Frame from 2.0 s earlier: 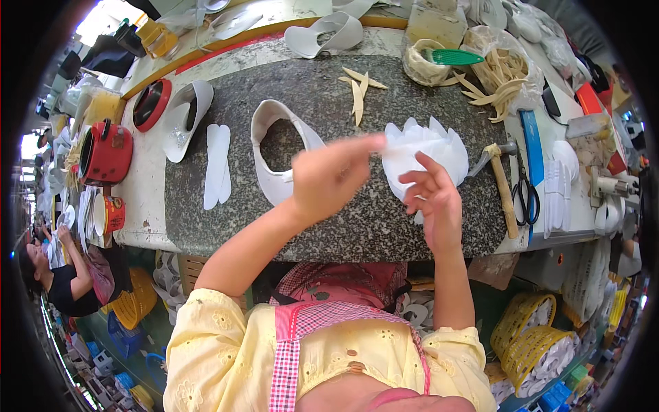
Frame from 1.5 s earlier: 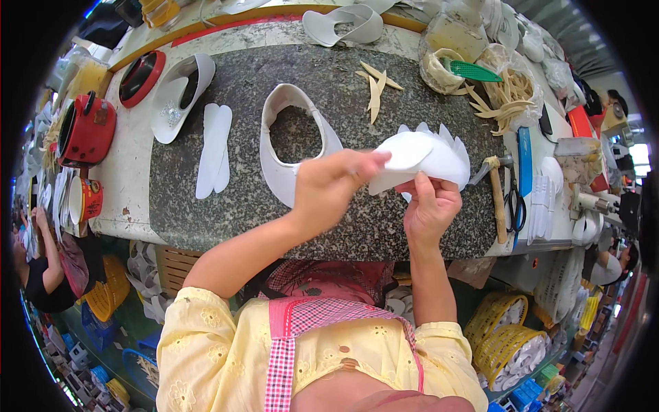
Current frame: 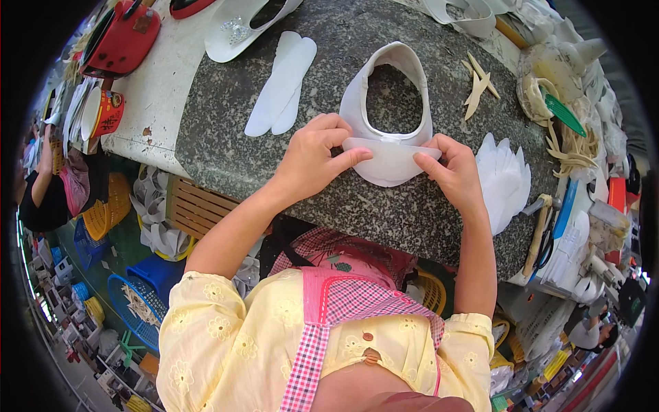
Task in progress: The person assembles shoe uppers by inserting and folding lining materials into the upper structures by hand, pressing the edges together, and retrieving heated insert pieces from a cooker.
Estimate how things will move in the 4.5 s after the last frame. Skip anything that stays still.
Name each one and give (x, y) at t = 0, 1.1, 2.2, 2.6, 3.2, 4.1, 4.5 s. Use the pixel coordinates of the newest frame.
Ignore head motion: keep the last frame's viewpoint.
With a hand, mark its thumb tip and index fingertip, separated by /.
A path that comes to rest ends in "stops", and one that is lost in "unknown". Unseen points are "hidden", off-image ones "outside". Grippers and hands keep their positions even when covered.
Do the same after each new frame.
white shoe upper with sparkly bow: (387, 122) (412, 121) (440, 150) (429, 115) (450, 148) (448, 114) (427, 135)
white crescent toe lining piece: (391, 161) (411, 166) hidden hidden hidden hidden hidden
left hand: (364, 156)/(349, 149) (367, 159)/(373, 135) (379, 113)/(407, 66) (400, 154)/(409, 117) (419, 115)/(411, 109) (392, 95)/(402, 91) (360, 170)/(367, 137)
right hand: (415, 156)/(422, 158) (445, 149)/(453, 141) (406, 165)/(399, 140) (434, 128)/(404, 119) (414, 141)/(421, 109) (446, 162)/(445, 133) (404, 192)/(404, 170)

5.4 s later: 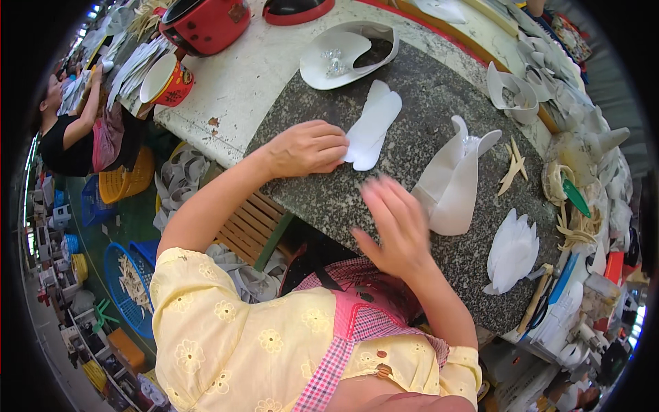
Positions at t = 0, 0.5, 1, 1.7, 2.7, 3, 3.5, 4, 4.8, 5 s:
long white insert strip: (372, 126) outside (286, 44) (204, 6) (207, 4) (208, 3) (211, 1) (202, 2) outside (353, 37)
long white insert strip: (374, 128) outside (340, 142) (345, 131) stops
left hand: (337, 157)/(343, 147) outside (226, 14)/(239, 20) outside outside (208, 2)/(199, 4) outside/(196, 2) outside/(189, 1) (180, 6)/outside (292, 27)/(304, 33)
right hand: (370, 225)/(385, 189) (330, 192)/(341, 156) (351, 186)/(354, 178) (344, 199)/(338, 199) stops

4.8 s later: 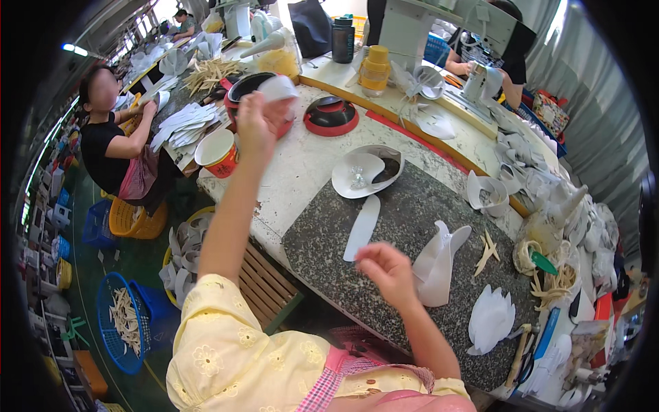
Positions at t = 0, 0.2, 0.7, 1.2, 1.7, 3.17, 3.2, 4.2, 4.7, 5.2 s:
white shoe upper with sparkly bow: (438, 266) (438, 266) (438, 266) (438, 266) (438, 266) (432, 259) (433, 260) (418, 277) (406, 287) (410, 287)
long white insert strip: (278, 90) (375, 160) (398, 219) (407, 231) (399, 229) (479, 290) (479, 290) (435, 320) hidden hidden
left hand: (255, 95)/(265, 94) (339, 149)/(345, 154) (381, 210)/(379, 214) (398, 231)/(390, 231) (379, 214)/(378, 218) (416, 281)/(417, 259) (419, 280)/(421, 260) (389, 278)/(402, 265) (373, 282)/(397, 268) (376, 277)/(393, 263)
right hand: (362, 262)/(360, 252) (399, 220)/(404, 210) (412, 227)/(417, 224) (416, 238)/(418, 238) (438, 271)/(435, 273) (472, 303)/(472, 295) (473, 304)/(472, 295) (432, 309)/(437, 300) (417, 292)/(424, 284) (415, 288)/(423, 278)

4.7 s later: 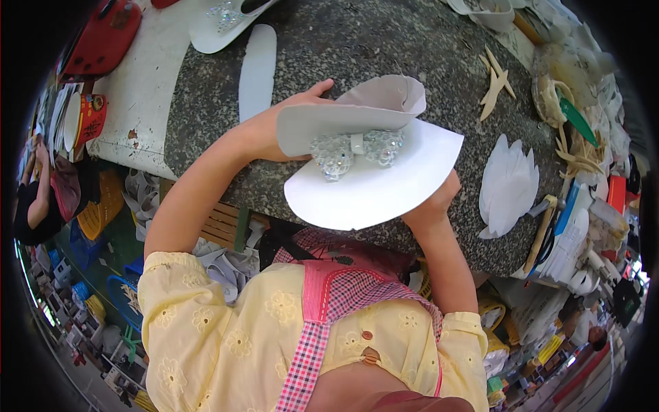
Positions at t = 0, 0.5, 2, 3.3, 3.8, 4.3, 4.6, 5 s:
white shoe upper with sparkly bow: (369, 154) (376, 154) (424, 108) (415, 108) (355, 105) (355, 131) (353, 141) (360, 140)
long white insert strip: hidden hidden (398, 144) hidden (362, 131) (368, 149) (364, 164) (373, 165)
left hand: (317, 154)/(349, 123) (319, 147)/(340, 116) (369, 139)/(397, 113) (383, 189)/(397, 179) (347, 174)/(347, 171) (344, 192)/(360, 178) (340, 201)/(342, 185) (340, 200)/(346, 183)
right hand: (390, 160)/(398, 147) (386, 152)/(394, 135) (413, 134)/(418, 121) (388, 162)/(372, 132) (388, 155)/(387, 145) (398, 153)/(403, 151) (402, 163)/(403, 162) (405, 165)/(404, 159)

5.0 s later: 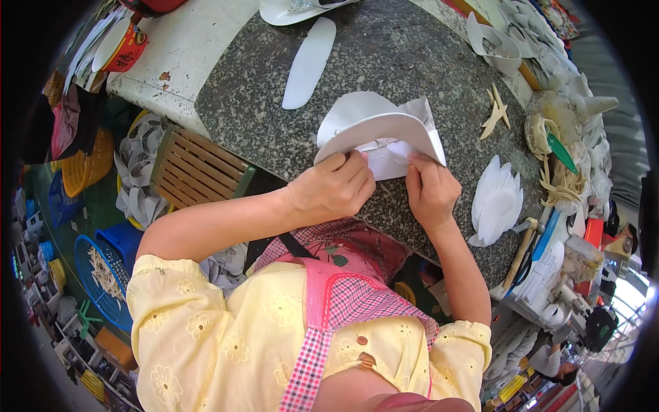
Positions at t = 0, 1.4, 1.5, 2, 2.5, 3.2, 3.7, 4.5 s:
white shoe upper with sparkly bow: (379, 136) (386, 112) (433, 86) (462, 118) (482, 114) (405, 147) (428, 162) (429, 96)
wooden-handled hammer: (520, 252) (520, 252) (520, 252) (520, 252) (520, 252) (536, 270) (471, 229) (527, 239)
left hand: (350, 186)/(360, 171) (350, 172)/(367, 162) (380, 146)/(399, 120) (458, 143)/(448, 98) (448, 126)/(453, 111) (375, 157)/(399, 130) (373, 149)/(392, 150) (421, 117)/(431, 110)
right hand: (412, 166)/(414, 159) (413, 170)/(407, 153) (432, 150)/(439, 132) (470, 157)/(480, 115) (468, 168)/(487, 136) (533, 266)/(530, 253) (440, 216)/(447, 215) (522, 242)/(528, 245)

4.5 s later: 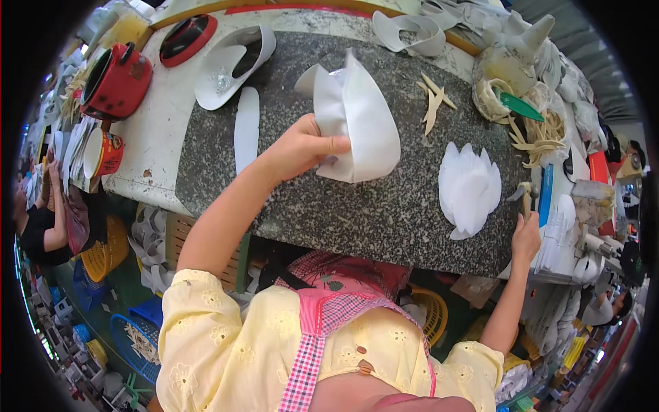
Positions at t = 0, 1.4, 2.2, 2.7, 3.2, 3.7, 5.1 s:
white shoe upper with sparkly bow: (352, 122) (362, 118) (318, 154) (312, 167) (320, 165) (326, 167) (357, 131)
thin beige tapered strip: (432, 111) (432, 122) (327, 176) hidden hidden hidden hidden
left hand: (349, 146)/(362, 132) (322, 147)/(326, 140) (299, 187)/(306, 178) (313, 186)/(329, 148) (309, 191)/(328, 164) (315, 199)/(336, 172) (324, 185)/(345, 162)
right hand: (521, 213)/(530, 214) (423, 116)/(435, 120) (361, 180)/(357, 173) (353, 179)/(350, 175) (352, 173)/(353, 167) (356, 170)/(356, 160) (362, 155)/(366, 145)

